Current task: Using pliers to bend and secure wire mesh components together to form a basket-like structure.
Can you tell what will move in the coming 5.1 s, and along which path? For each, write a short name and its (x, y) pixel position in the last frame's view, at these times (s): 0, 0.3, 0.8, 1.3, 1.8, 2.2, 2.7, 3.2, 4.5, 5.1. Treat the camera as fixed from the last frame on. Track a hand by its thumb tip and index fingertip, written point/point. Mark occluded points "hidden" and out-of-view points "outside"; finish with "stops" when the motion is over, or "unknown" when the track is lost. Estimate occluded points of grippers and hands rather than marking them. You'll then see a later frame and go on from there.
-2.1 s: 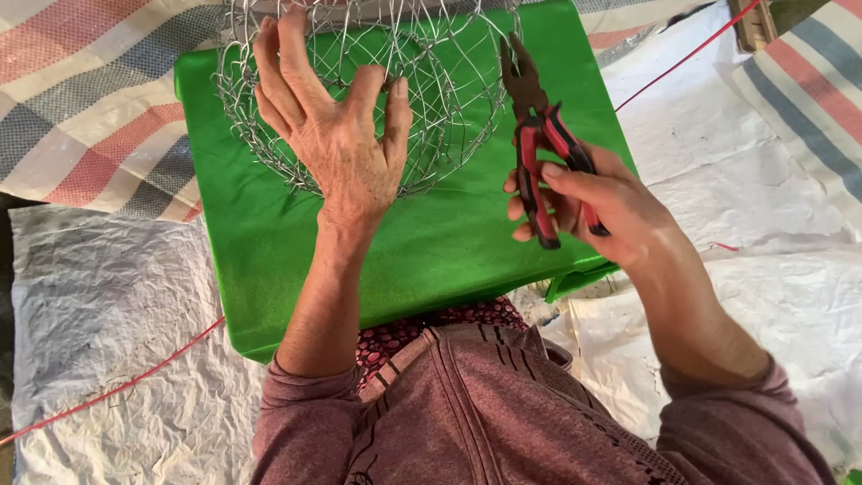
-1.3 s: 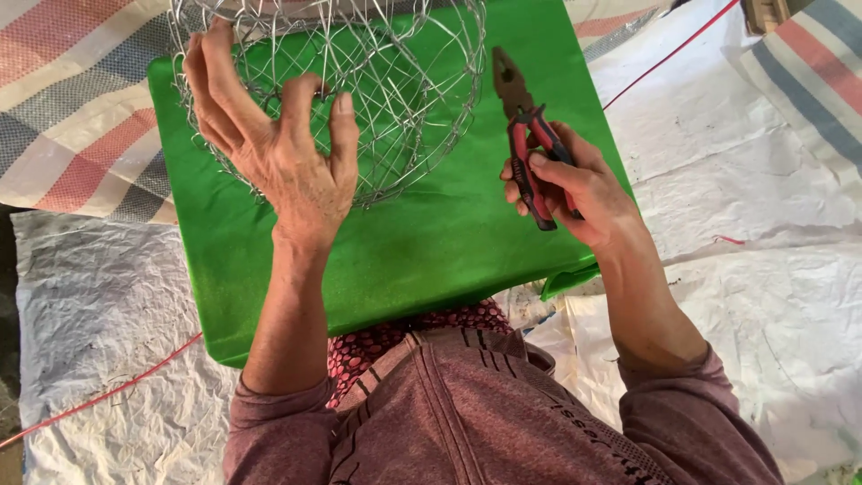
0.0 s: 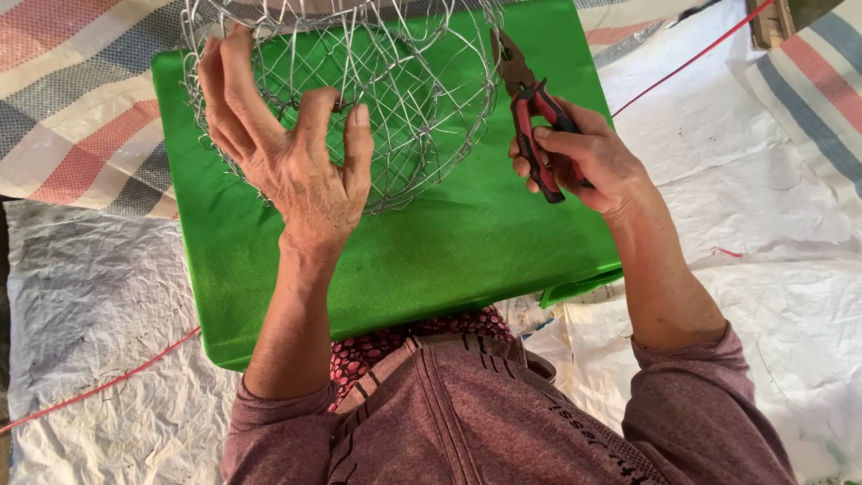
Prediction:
red and black pliers: (531, 102) (531, 106) (594, 155) (561, 189) (562, 194) (557, 193) (563, 198) (580, 169) (554, 46) hidden
wire mesh basket: (342, 86) (342, 89) (388, 147) (388, 147) (388, 147) (388, 147) (388, 147) (388, 147) (389, 117) (396, 144)
left hand: (366, 94)/(342, 104) (372, 94)/(346, 105) (325, 143)/(295, 112) (284, 294)/(262, 281) (303, 286)/(286, 277) (304, 286)/(288, 277) (264, 237)/(237, 216) (242, 167)/(227, 133) unknown
right hand: (537, 135)/(521, 110) (540, 145)/(520, 117) (588, 184)/(591, 145) (562, 207)/(551, 182) (566, 209)/(550, 185) (562, 207)/(549, 191) (568, 214)/(554, 189) (569, 187)/(563, 166) (567, 3)/outside unknown

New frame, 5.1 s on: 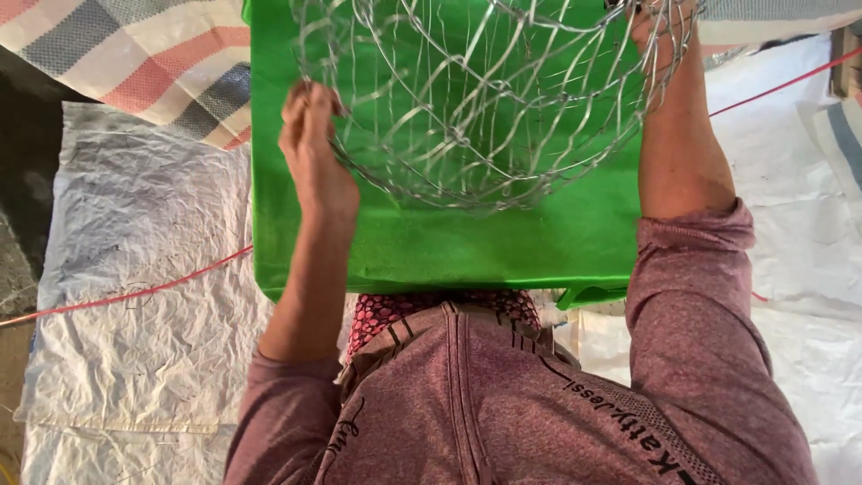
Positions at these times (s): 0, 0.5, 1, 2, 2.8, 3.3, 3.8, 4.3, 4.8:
red and black pliers: hidden hidden outside (675, 140) (632, 154) (617, 151) (607, 163) (558, 183) (536, 141)
left hand: (323, 93)/(338, 110) (349, 128)/(367, 144) (360, 140)/(353, 131) (533, 69)/(513, 29) (533, 73)/(543, 66) (545, 72)/(538, 76) (537, 76)/(532, 76) (479, 53)/(479, 30) (491, 42)/(486, 47)

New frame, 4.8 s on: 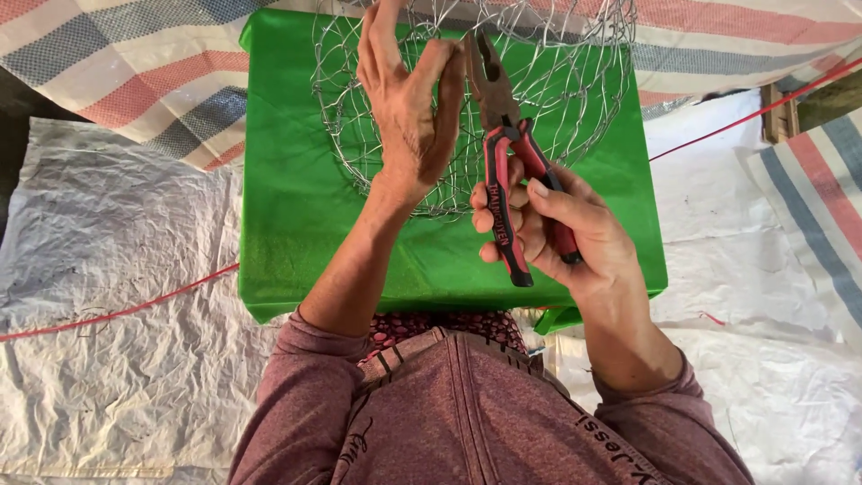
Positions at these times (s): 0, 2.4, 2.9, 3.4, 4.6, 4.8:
red and black pliers: (509, 143) (483, 119) (510, 196) (585, 201) (520, 217) (513, 217)
wire mesh basket: (471, 92) (478, 105) (472, 116) (467, 126) (482, 132) (482, 132)
left hand: (466, 57)/(462, 61) (433, 34)/(432, 27) unknown
right hand: (534, 192)/(498, 154) (501, 161)/(481, 146) (520, 249)/(493, 206) (580, 243)/(575, 222) (537, 255)/(530, 245) (530, 258)/(520, 243)

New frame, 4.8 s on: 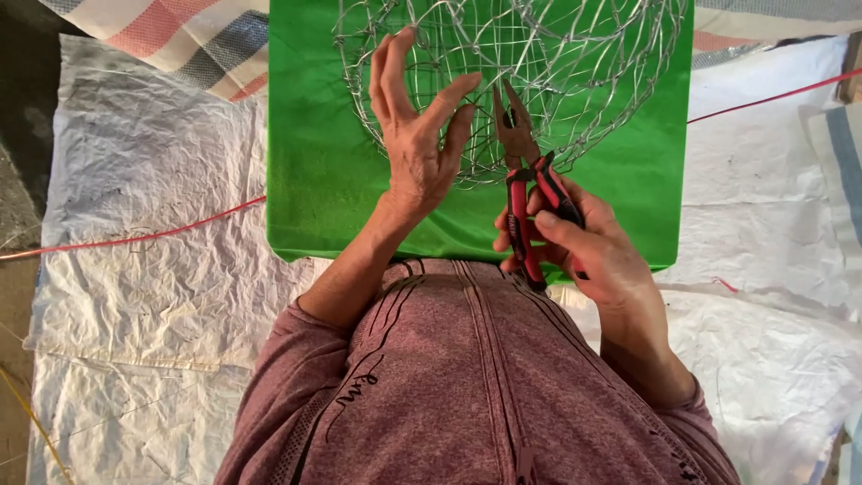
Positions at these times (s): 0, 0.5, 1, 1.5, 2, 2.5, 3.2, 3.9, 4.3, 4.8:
red and black pliers: (528, 175) (528, 179) (521, 169) (515, 171) (477, 169) (455, 146) (451, 148) (446, 168) (434, 129) (439, 112)
wire mesh basket: (506, 73) (505, 69) (505, 55) (502, 55) (485, 55) (477, 43) (473, 44) (477, 37) (482, 33) (485, 30)
left hand: (472, 100)/(480, 81) (480, 99)/(480, 94) (481, 97)/(473, 106) (484, 95)/(479, 104) (417, 66)/(423, 45) (416, 57)/(422, 56) (418, 59)/(417, 61) (398, 53)/(392, 36) (403, 24)/(407, 24) (417, 30)/(406, 44)
right hand: (540, 222)/(532, 205) (558, 215)/(522, 186) (536, 211)/(513, 177) (521, 216)/(506, 175) (498, 215)/(472, 193) (473, 186)/(448, 156) (461, 192)/(440, 157) (467, 211)/(441, 182) (450, 179)/(439, 162) (450, 156)/(435, 124)

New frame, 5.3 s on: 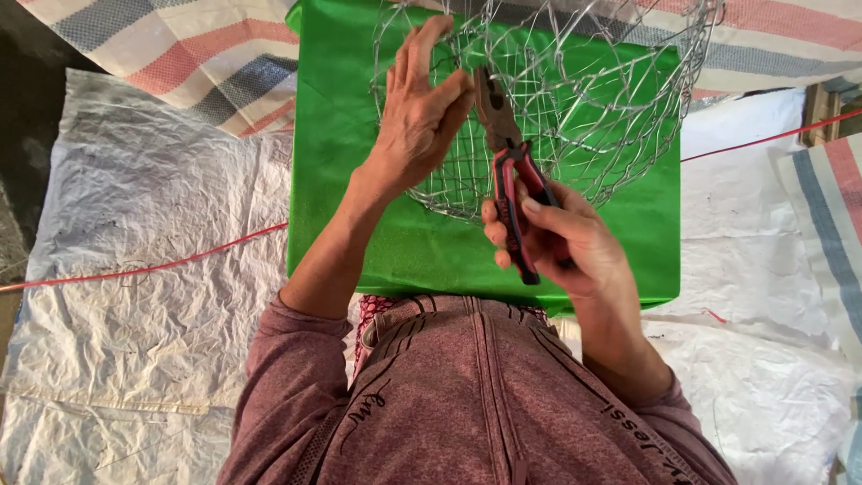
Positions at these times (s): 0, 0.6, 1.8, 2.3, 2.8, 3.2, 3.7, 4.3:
red and black pliers: (510, 163) (485, 192) (707, 114) (635, 38) (617, 90) (594, 152) (456, 189) (464, 160)
wire mesh basket: (539, 92) (539, 95) hidden (498, 80) (462, 79) (450, 75) stops
left hand: (476, 94)/(462, 107) (403, 40)/(419, 33) unknown
right hand: (527, 208)/(499, 174) (502, 238)/(478, 217) (687, 137)/(688, 130) outside unknown

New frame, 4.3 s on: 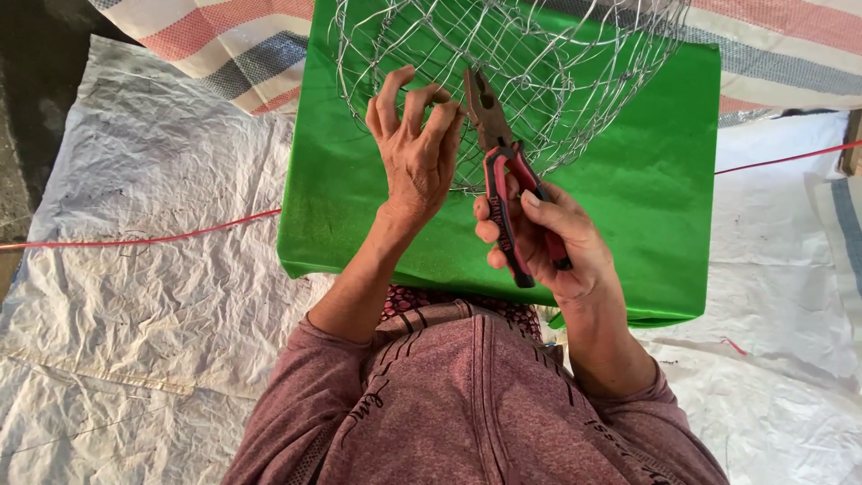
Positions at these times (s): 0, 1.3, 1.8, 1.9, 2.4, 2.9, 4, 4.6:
red and black pliers: (504, 162) (507, 164) (497, 168) (495, 168) (520, 176) (490, 188) (499, 169) (493, 169)
left hand: (464, 108)/(458, 112) (458, 109)/(458, 111) (453, 109)/(450, 120) (453, 108)/(450, 121) (446, 108)/(445, 104) (398, 102)/(392, 86) (437, 115)/(417, 103) (440, 122)/(431, 128)
right hand: (527, 200)/(495, 171) (540, 199)/(505, 172) (514, 211)/(493, 181) (509, 212)/(490, 182) (541, 213)/(507, 182) (511, 228)/(481, 200) (530, 199)/(495, 178) (511, 206)/(484, 181)

